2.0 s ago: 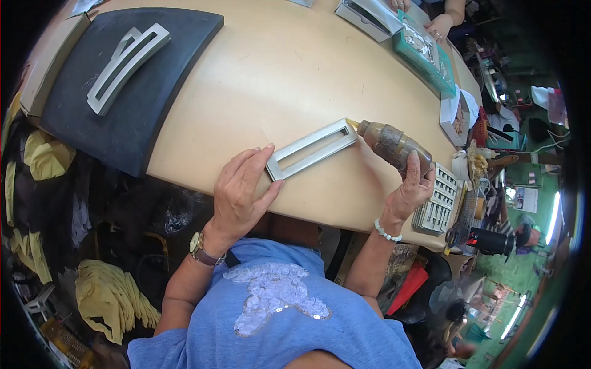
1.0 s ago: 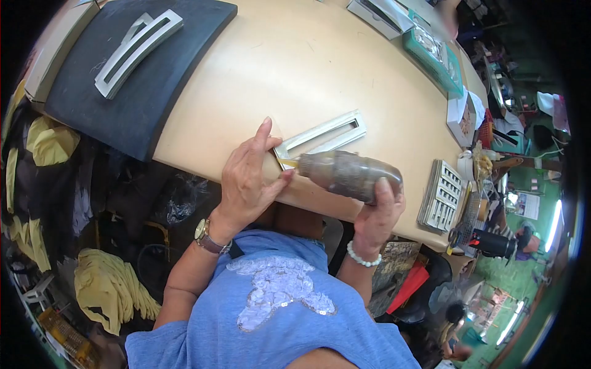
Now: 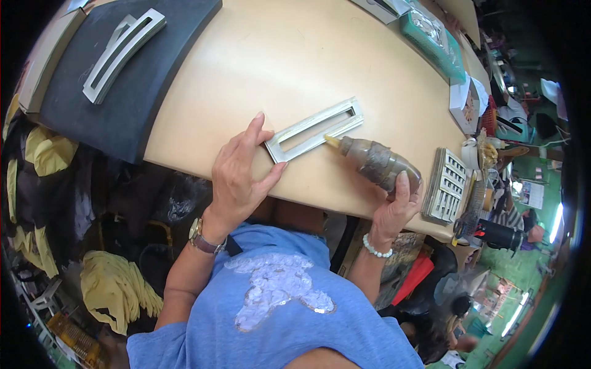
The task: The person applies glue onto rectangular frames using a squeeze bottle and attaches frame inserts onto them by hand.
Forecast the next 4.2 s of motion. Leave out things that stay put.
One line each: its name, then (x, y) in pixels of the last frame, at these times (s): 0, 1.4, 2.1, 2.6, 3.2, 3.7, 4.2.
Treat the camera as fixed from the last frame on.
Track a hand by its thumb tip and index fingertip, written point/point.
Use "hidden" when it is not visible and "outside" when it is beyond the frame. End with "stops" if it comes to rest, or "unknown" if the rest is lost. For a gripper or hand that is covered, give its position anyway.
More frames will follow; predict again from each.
brown glue squeeze bottle: (379, 164) (408, 112) (408, 112) (408, 112) (408, 112) (421, 132) (400, 138)
gray slotted rectangular frame: (315, 130) (327, 127) (444, 205) (440, 210) stops
left hand: (277, 163)/(259, 111) (266, 154)/(260, 115) (266, 154)/(263, 118) (268, 155)/(265, 119) (267, 154)/(266, 121) (279, 165)/(267, 119) (279, 165)/(266, 117)
right hand: (401, 174)/(407, 165) (381, 115)/(377, 106) (471, 213)/(470, 208) (465, 218)/(460, 215) (426, 140)/(446, 132) (434, 150)/(449, 142) (415, 148)/(427, 146)

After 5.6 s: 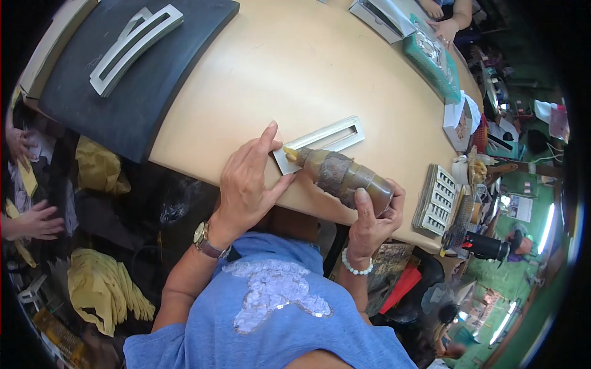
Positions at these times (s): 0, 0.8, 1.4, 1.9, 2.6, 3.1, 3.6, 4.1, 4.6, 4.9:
brown glue squeeze bottle: (344, 178) (399, 170) (352, 191) (406, 142) (404, 119) stops
gray slotted rectangular frame: (321, 141) (321, 141) (321, 141) (321, 141) (326, 142) (334, 143) (469, 207) (455, 209) stops
left hand: (286, 176)/(272, 121) (283, 174)/(274, 123) (280, 166)/(269, 122) (272, 161)/(267, 122) stops
right hand: (356, 189)/(381, 179) (416, 184)/(421, 178) (370, 201)/(386, 189) (419, 168)/(407, 153) (373, 138)/(370, 126) (383, 129)/(378, 125) (460, 235)/(462, 233) (447, 232)/(450, 232) (451, 241)/(449, 239) (450, 204)/(456, 199)

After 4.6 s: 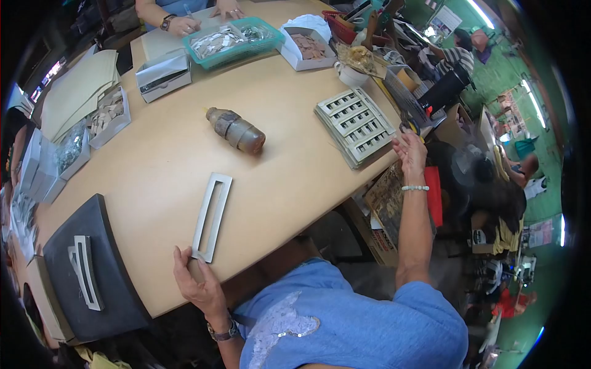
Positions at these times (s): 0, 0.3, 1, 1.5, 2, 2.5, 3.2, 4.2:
brown glue squeeze bottle: (236, 131) (236, 131) (260, 136) (251, 161) (249, 161) (236, 208) (272, 161) (247, 239)
left hand: (197, 262)/(174, 246) (197, 261)/(174, 247) (208, 261)/(169, 248) (207, 260)/(170, 248) (208, 260)/(171, 247) (209, 260)/(160, 251) (209, 260)/(160, 252) (190, 266)/(165, 250)
right hand: (407, 130)/(406, 130) (348, 124)/(351, 112) (285, 135)/(286, 117) (267, 148)/(271, 141) (262, 148)/(268, 139) (244, 200)/(253, 183) (295, 151)/(293, 142) (259, 231)/(261, 211)

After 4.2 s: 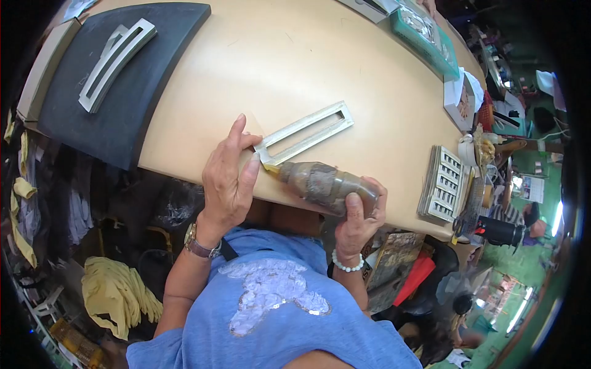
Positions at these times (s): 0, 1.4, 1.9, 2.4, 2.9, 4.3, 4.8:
brown glue squeeze bottle: (328, 186) (397, 107) stops
gray slotted rectangular frame: (304, 134) (308, 131) (435, 140) (466, 195) (458, 190) (451, 187) (451, 187)
left hand: (254, 157)/(242, 117) (259, 158)/(250, 118) (258, 158)/(251, 120) (257, 158)/(252, 121) (255, 157)/(252, 123) (259, 157)/(255, 126) (266, 162)/(259, 125)
right hand: (348, 192)/(364, 178) (365, 117)/(358, 116) (458, 185)/(459, 179) (460, 227)/(463, 222) (456, 220)/(458, 214) (409, 129)/(433, 126) (400, 119)/(417, 114)

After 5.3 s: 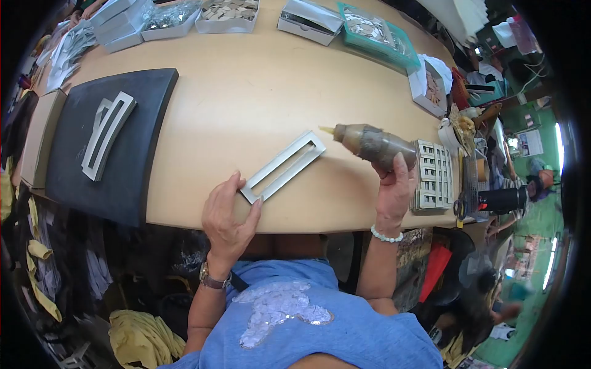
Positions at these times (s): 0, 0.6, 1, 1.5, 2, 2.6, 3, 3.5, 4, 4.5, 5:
brown glue squeeze bottle: (375, 146) (363, 151) (363, 150) (362, 150) (345, 160) (312, 184) (323, 184) (375, 161) (370, 163) (328, 195) (351, 182)
left hand: (256, 201)/(238, 171) (256, 202)/(238, 171) (256, 201)/(239, 171) (256, 202)/(240, 173) (255, 201)/(240, 172) (256, 202)/(239, 170) (256, 202)/(239, 170) (257, 200)/(240, 171) (257, 200)/(240, 171) (248, 197)/(238, 172) (240, 199)/(234, 172)
right hand: (400, 156)/(401, 143) (380, 153)/(392, 145) (377, 153)/(388, 147) (376, 152)/(387, 148) (360, 162)/(372, 155) (322, 186)/(340, 172) (348, 179)/(349, 168) (394, 166)/(399, 156) (387, 166)/(394, 158) (345, 194)/(357, 181) (384, 182)/(364, 169)

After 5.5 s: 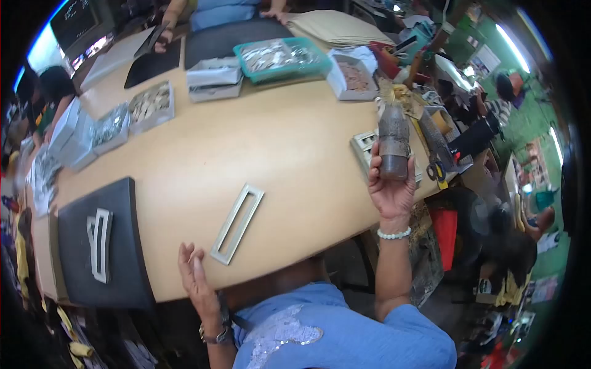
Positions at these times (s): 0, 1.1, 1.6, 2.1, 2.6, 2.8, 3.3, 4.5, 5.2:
brown glue squeeze bottle: (393, 140) (430, 137) (430, 134) (436, 137) (353, 149) (301, 144) stops
gray slotted rectangular frame: (237, 223) (237, 223) (237, 223) (237, 223) (237, 223) (237, 223) (237, 221) (386, 164) (382, 164)
left hand: (198, 262)/(182, 244) (399, 98)/(399, 90) (398, 98)/(397, 92) (399, 100)/(398, 93) (309, 102)/(294, 67) (232, 198)/(205, 164) (229, 261)/(191, 240) (228, 260)/(199, 240) (228, 260)/(203, 240)
right hand: (415, 155)/(381, 139) (425, 147)/(436, 127) (429, 144)/(434, 122) (439, 138)/(436, 135) (355, 167)/(363, 137) (302, 160)/(312, 132) (260, 191)/(253, 183) (405, 191)/(409, 181) (399, 193)/(403, 185)

